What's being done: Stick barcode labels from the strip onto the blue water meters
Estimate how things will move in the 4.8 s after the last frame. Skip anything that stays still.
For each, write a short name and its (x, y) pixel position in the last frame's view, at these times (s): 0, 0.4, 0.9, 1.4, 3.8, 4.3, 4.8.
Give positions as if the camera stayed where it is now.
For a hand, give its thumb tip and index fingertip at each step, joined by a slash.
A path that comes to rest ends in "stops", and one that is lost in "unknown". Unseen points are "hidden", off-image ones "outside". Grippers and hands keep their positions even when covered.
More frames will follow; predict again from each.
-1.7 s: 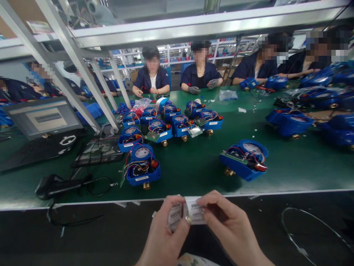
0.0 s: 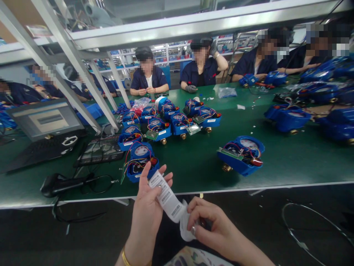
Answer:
white barcode label strip: (173, 205) (179, 195) (183, 201) (180, 197) hidden hidden (196, 169)
blue water meter with circuit board: (242, 156) (242, 156) (242, 156) (242, 156) (213, 162) (212, 159) (211, 156)
left hand: (163, 186)/(149, 164) (172, 190)/(160, 168) (181, 201)/(184, 185) (172, 190)/(171, 174) unknown
right hand: (195, 230)/(190, 235) (200, 195)/(191, 189) (199, 193)/(189, 192) (195, 214)/(189, 207) (244, 154)/(233, 146) unknown

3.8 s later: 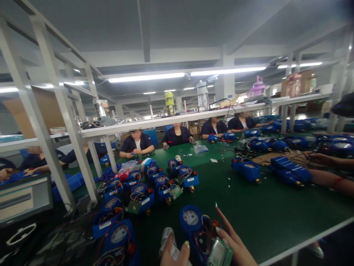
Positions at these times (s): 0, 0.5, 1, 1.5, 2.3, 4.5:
blue water meter with circuit board: (200, 235) (197, 231) (194, 228) (189, 220) (186, 217) hidden

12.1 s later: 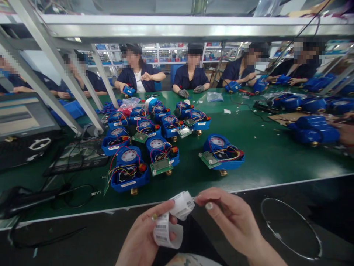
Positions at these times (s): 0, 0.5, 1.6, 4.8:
white barcode label strip: (173, 218) (182, 218) (193, 217) hidden
left hand: (158, 215)/(168, 206) (161, 209)/(168, 196) (161, 209)/(166, 193) unknown
right hand: (208, 201)/(201, 201) (203, 226)/(190, 203) (215, 229)/(201, 209) (235, 162)/(231, 163)

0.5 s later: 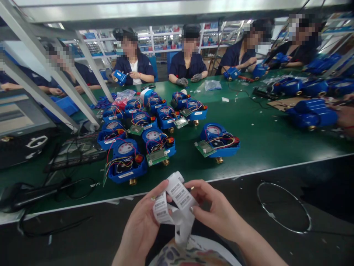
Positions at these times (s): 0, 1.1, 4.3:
white barcode label strip: (177, 203) (188, 202) hidden
right hand: (197, 210)/(184, 190) (208, 211)/(196, 195) (230, 150)/(226, 151)

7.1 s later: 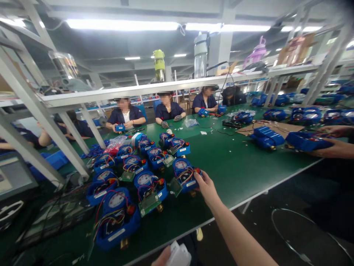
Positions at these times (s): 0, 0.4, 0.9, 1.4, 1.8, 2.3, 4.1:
white barcode label strip: hidden hidden outside (194, 262) outside (198, 254) hidden
right hand: (195, 172)/(195, 170) (193, 219)/(192, 234) (200, 239)/(195, 214) (211, 250)/(197, 220) (202, 249)/(192, 239) (201, 217)/(199, 219) (205, 227)/(197, 210)

